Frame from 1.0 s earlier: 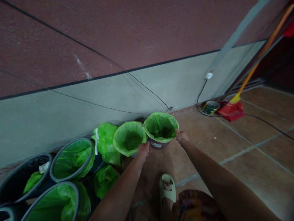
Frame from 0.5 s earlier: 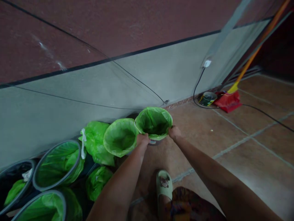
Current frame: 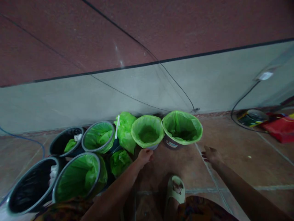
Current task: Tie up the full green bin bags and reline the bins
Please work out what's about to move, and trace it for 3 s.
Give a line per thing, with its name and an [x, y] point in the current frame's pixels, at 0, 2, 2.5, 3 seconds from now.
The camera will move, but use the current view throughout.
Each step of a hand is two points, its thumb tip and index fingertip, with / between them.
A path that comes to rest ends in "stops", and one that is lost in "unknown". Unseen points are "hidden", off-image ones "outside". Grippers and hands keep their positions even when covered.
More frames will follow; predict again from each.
dark blue bin: [102, 141] [117, 195] [132, 211] [130, 204]
grey bin rim ring: [98, 136] [113, 187] [131, 201] [130, 196]
green drawstring bin bag: [100, 137] [113, 183] [133, 203] [131, 197]
left hand: [153, 152]/[154, 155] outside/[57, 219] outside/[109, 219] [98, 220]/[101, 217]
right hand: [204, 145]/[204, 148] [120, 212]/[128, 214] outside [145, 215]/outside

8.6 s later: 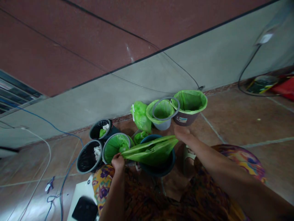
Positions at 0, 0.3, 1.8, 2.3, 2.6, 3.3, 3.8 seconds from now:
green drawstring bin bag: [153, 151] [154, 152] [154, 155] stops
left hand: [122, 155]/[121, 153] [140, 159]/[138, 152] [146, 154]/[149, 154] [146, 156]/[149, 156] [146, 156]/[148, 155] [140, 146]/[143, 144] [134, 142]/[138, 141]

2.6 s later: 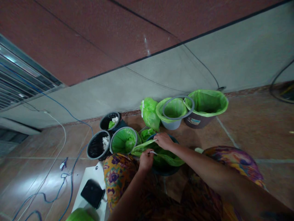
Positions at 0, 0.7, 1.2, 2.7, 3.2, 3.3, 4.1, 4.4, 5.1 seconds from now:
left hand: [152, 152]/[155, 151] [148, 142]/[151, 141] [143, 137]/[147, 136] [154, 142]/[155, 145] [164, 151]/[164, 154] [163, 146]/[162, 152] [158, 149]/[158, 148] [157, 149]/[158, 146] [154, 147]/[156, 146]
right hand: [156, 141]/[155, 142] [151, 131]/[149, 132] [152, 129]/[151, 132] [161, 151]/[163, 154] [157, 146]/[161, 148] [155, 136]/[155, 137] [160, 143]/[159, 146] [156, 144]/[151, 148] [156, 149]/[154, 148]

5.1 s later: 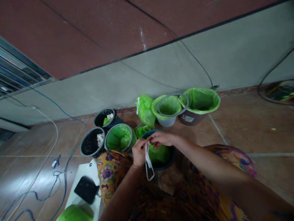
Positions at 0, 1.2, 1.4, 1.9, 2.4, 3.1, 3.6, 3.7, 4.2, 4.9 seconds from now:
left hand: [149, 143]/[151, 142] [151, 145]/[152, 144] [150, 145]/[152, 144] [150, 146]/[151, 146] [151, 147]/[155, 147] [151, 148]/[152, 147] [152, 140]/[151, 145] [154, 143]/[152, 148] [152, 141]/[153, 146] [149, 145]/[150, 144]
right hand: [150, 145]/[149, 145] [152, 140]/[152, 142] [152, 138]/[154, 139] [158, 126]/[162, 130] [149, 141]/[155, 146] [155, 140]/[157, 143] [150, 139]/[151, 142] [149, 140]/[150, 143] [151, 140]/[150, 142] [151, 142]/[147, 143]

